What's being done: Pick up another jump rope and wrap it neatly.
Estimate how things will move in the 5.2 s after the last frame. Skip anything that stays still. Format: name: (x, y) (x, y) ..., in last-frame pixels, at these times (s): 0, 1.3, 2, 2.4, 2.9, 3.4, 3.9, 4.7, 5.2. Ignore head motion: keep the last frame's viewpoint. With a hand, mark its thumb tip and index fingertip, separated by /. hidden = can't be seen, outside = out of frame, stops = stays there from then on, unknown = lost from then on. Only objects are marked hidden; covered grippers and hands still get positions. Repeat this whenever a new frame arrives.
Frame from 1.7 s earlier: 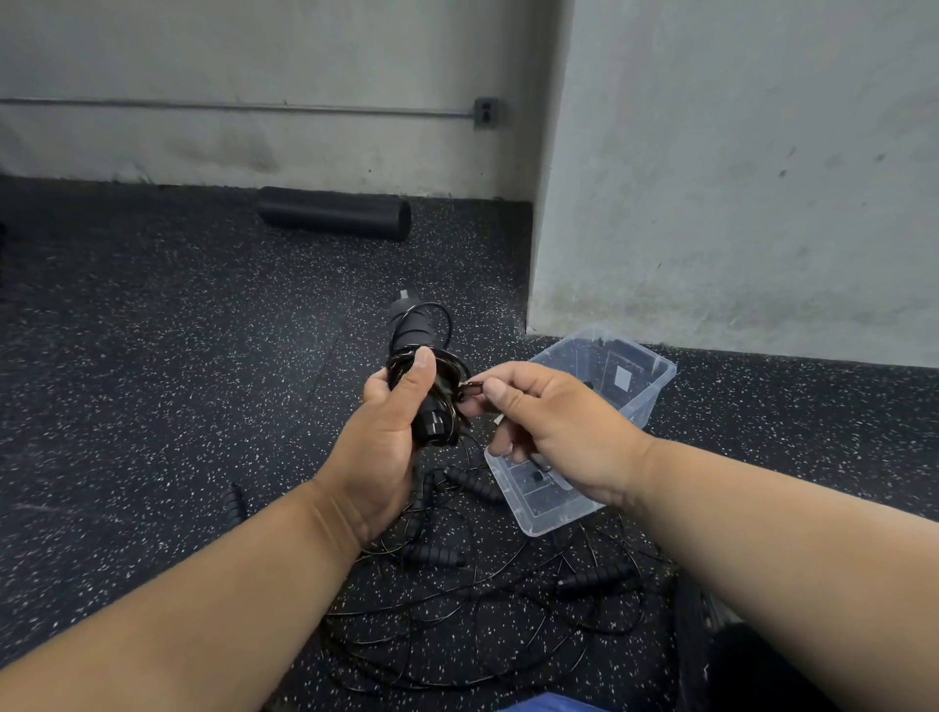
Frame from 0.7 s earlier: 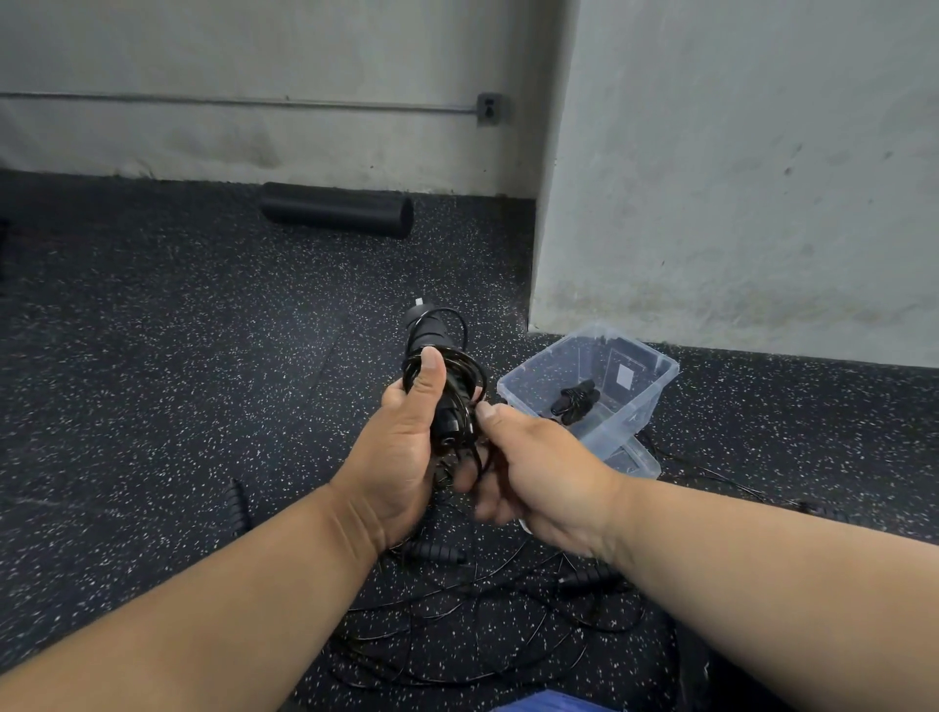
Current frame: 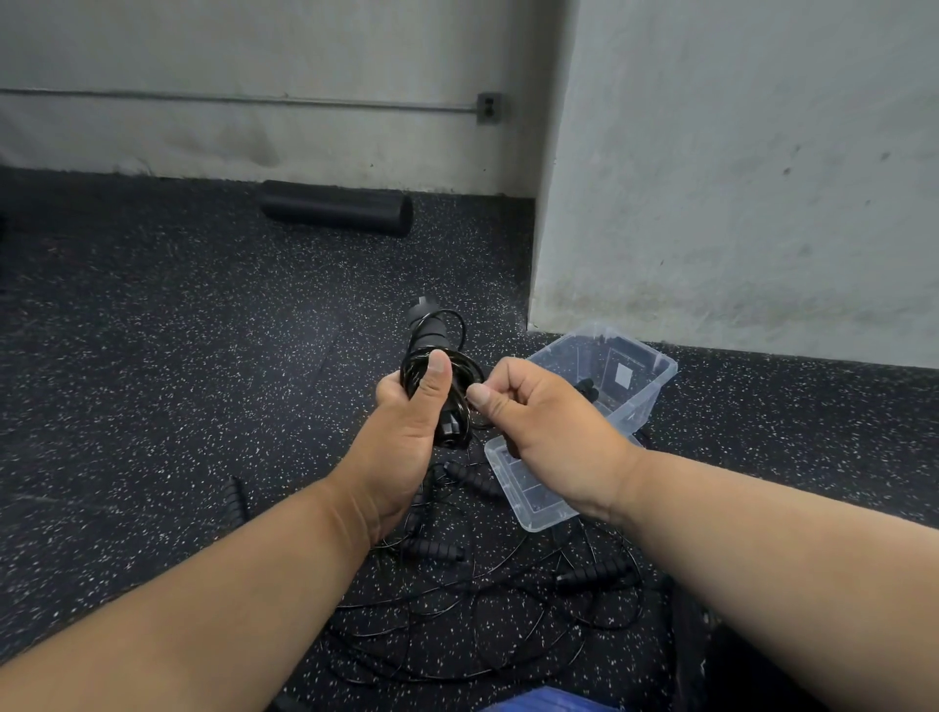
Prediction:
left hand: (449, 353)/(440, 375) (465, 375)/(447, 381) (463, 377)/(442, 376) (462, 377)/(434, 375) (465, 379)/(436, 376) (467, 426)/(448, 375) (473, 394)/(437, 372) (458, 389)/(432, 368) (466, 391)/(442, 372)
right hand: (472, 387)/(490, 411) (475, 390)/(494, 417) (462, 425)/(475, 409) (460, 420)/(470, 415) (462, 443)/(476, 413) (488, 431)/(494, 414) (482, 408)/(494, 411) (498, 383)/(466, 373) (483, 394)/(493, 390)

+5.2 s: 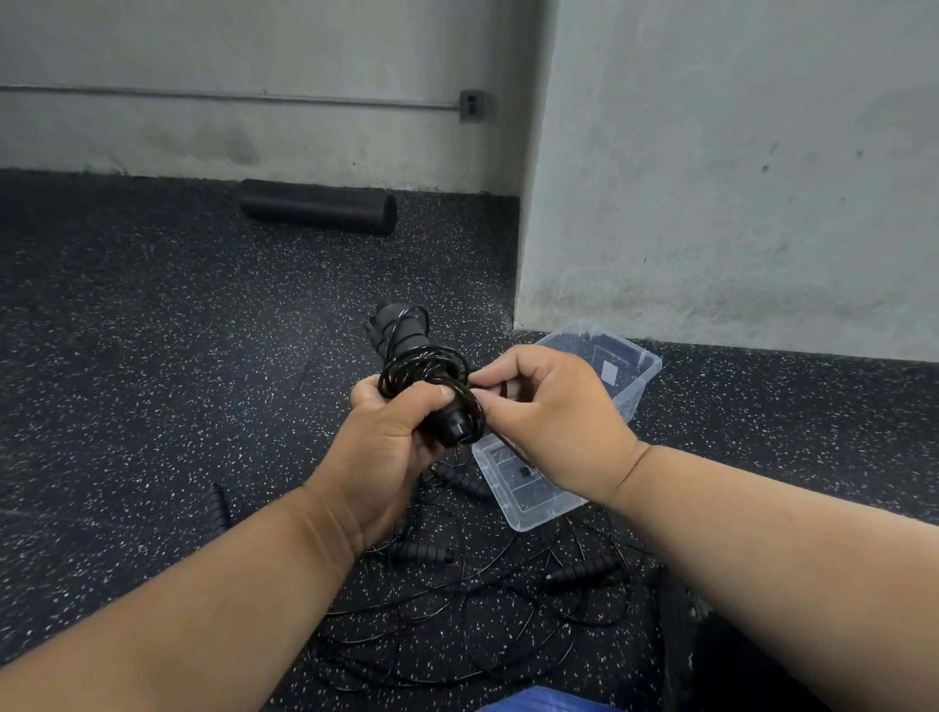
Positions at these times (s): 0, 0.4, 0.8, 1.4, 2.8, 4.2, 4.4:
black jump rope with foam handles: (425, 371) (428, 378) (421, 379) (427, 391) (425, 367) (438, 371) (447, 391)
left hand: (449, 395)/(424, 375) (453, 397)/(424, 386) (455, 394)/(419, 385) (451, 407)/(418, 398) (448, 394)/(419, 363) (456, 386)/(425, 364) (455, 396)/(423, 374)
right hand: (466, 397)/(475, 393) (467, 397)/(473, 411) (468, 396)/(472, 408) (463, 404)/(461, 428) (460, 418)/(477, 425) (511, 417)/(530, 406) (515, 421)/(534, 409)

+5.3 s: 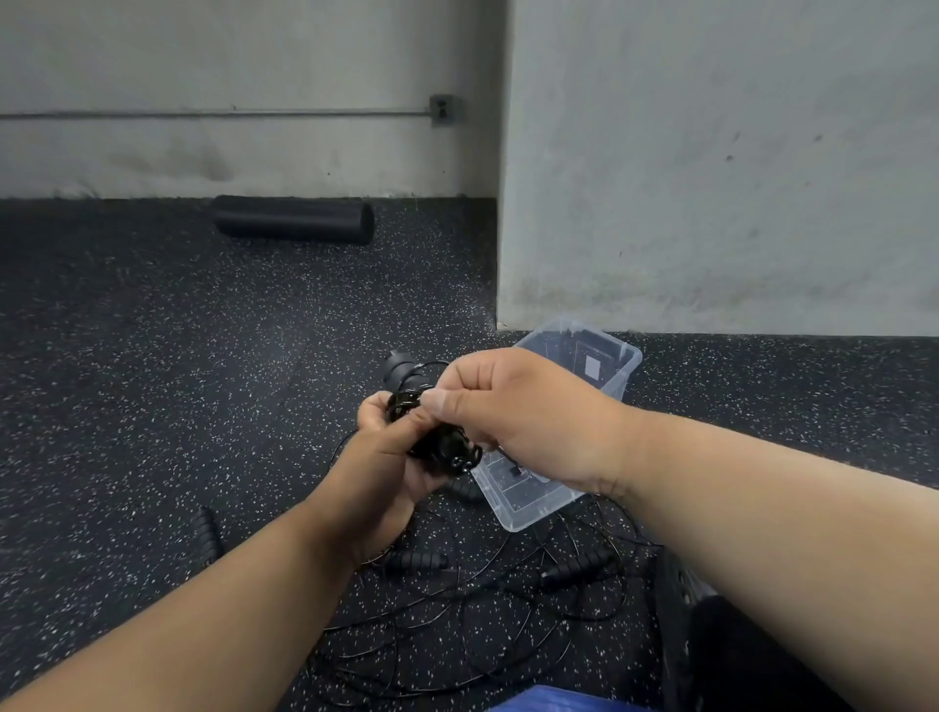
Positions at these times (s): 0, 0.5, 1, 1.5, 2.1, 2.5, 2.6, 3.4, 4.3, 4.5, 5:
black jump rope with foam handles: (431, 418) (432, 405) (456, 413) (462, 426) (449, 453) (448, 456) (447, 457) (443, 439) (448, 463) (450, 466) (446, 459)
left hand: (452, 405)/(421, 386) (441, 401)/(424, 379) (445, 392)/(445, 397) (427, 412)/(421, 410) (424, 401)/(430, 412) (425, 400)/(433, 410) (425, 403)/(434, 413) (427, 410)/(431, 422) (433, 413)/(432, 430) (440, 423)/(440, 434) (437, 428)/(437, 443)
right hand: (432, 393)/(446, 420) (469, 341)/(477, 355) (465, 338)/(467, 365) (468, 356)/(471, 375) (449, 391)/(463, 408) (434, 409)/(466, 424) (434, 410)/(471, 424) (438, 400)/(459, 418) (454, 425)/(455, 431) (455, 419)/(451, 424) (451, 427)/(464, 432)

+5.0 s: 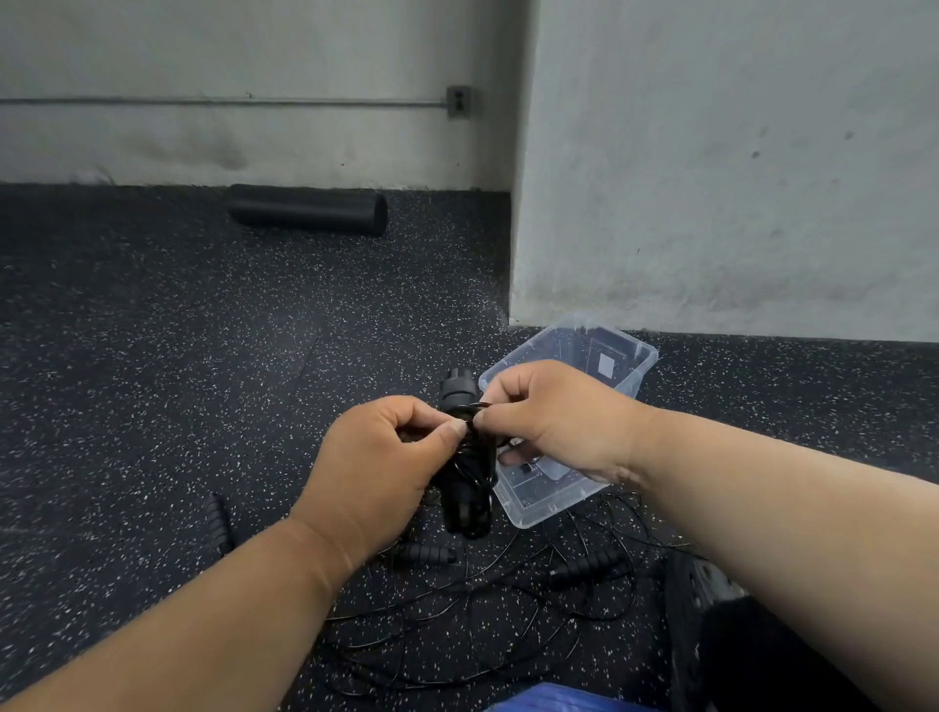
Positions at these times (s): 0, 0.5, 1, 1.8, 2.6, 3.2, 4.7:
black jump rope with foam handles: (467, 454) (476, 415) (476, 393) (475, 404) (452, 427) (413, 439) (441, 436)
left hand: (458, 422)/(458, 437) (495, 439)/(470, 377) (461, 415)/(456, 372) (468, 417)/(461, 380) (471, 397)/(468, 383) (410, 361)/(415, 395) (401, 362)/(438, 395)
right hand: (471, 421)/(486, 427) (490, 404)/(501, 406) (486, 396)/(482, 390) (478, 397)/(490, 408) (471, 442)/(473, 437) (457, 444)/(470, 446) (452, 440)/(465, 425)

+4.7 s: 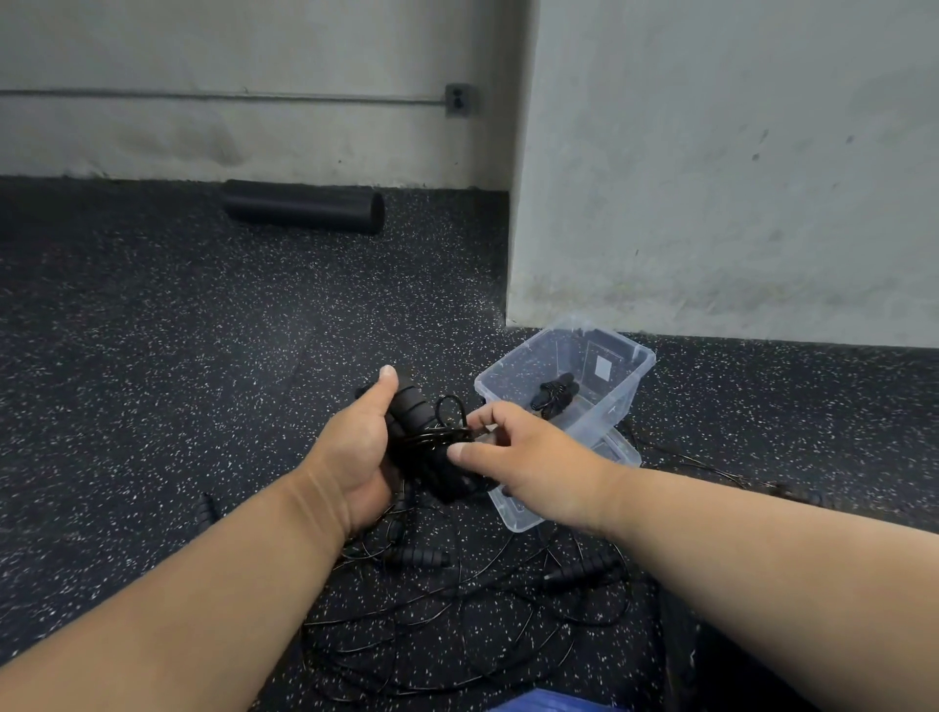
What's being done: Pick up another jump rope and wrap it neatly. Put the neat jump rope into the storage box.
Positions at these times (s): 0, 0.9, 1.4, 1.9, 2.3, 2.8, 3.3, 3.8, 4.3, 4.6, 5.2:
black jump rope with foam handles: (433, 443) (558, 375) (564, 389) (570, 399) (566, 410) (576, 401) stops
black jump rope with foam handles: (460, 485) (460, 485) (460, 485) (460, 485) (460, 485) (460, 485) (460, 485) (460, 485) (451, 502) (448, 509) (447, 487)
left hand: (393, 365)/(431, 398) (418, 392)/(422, 401) (429, 397)/(430, 400) (437, 400)/(437, 401) (438, 399)/(438, 398) (437, 400)/(437, 399) (433, 418)/(430, 415) (425, 432)/(421, 428) (413, 439)/(413, 435) (414, 446)/(413, 440) (406, 458)/(403, 454)
right hand: (445, 446)/(458, 431) (557, 368)/(576, 377) (564, 386)/(575, 384) (583, 396)/(582, 398) (582, 405)/(582, 405) (504, 393)/(511, 403) (493, 537)/(469, 517) (494, 510)/(469, 493) (480, 521)/(453, 477) (475, 558)/(454, 525) (476, 516)/(456, 504)

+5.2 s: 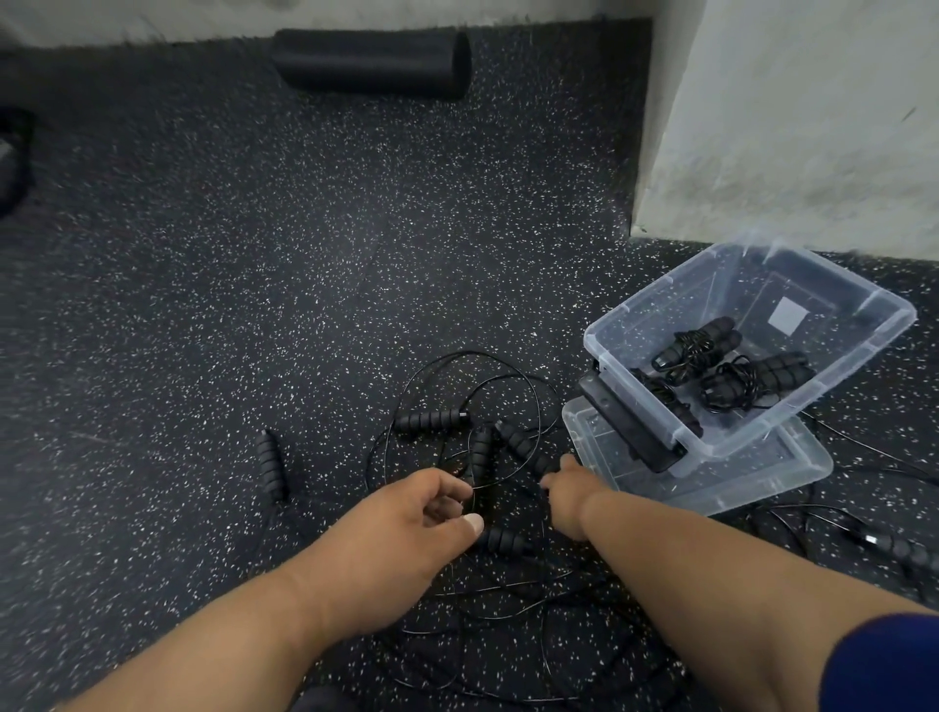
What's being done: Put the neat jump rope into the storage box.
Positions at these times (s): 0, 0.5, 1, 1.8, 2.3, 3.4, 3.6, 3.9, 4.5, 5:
black jump rope with foam handles: (534, 460) (520, 463) (409, 535) hidden hidden outside hidden hidden hidden hidden
left hand: (481, 508)/(477, 490) (457, 515)/(452, 491) (446, 516)/(392, 422) unknown
right hand: (571, 513)/(545, 487) (504, 505)/(517, 498) (410, 448)/(432, 484) outside unknown

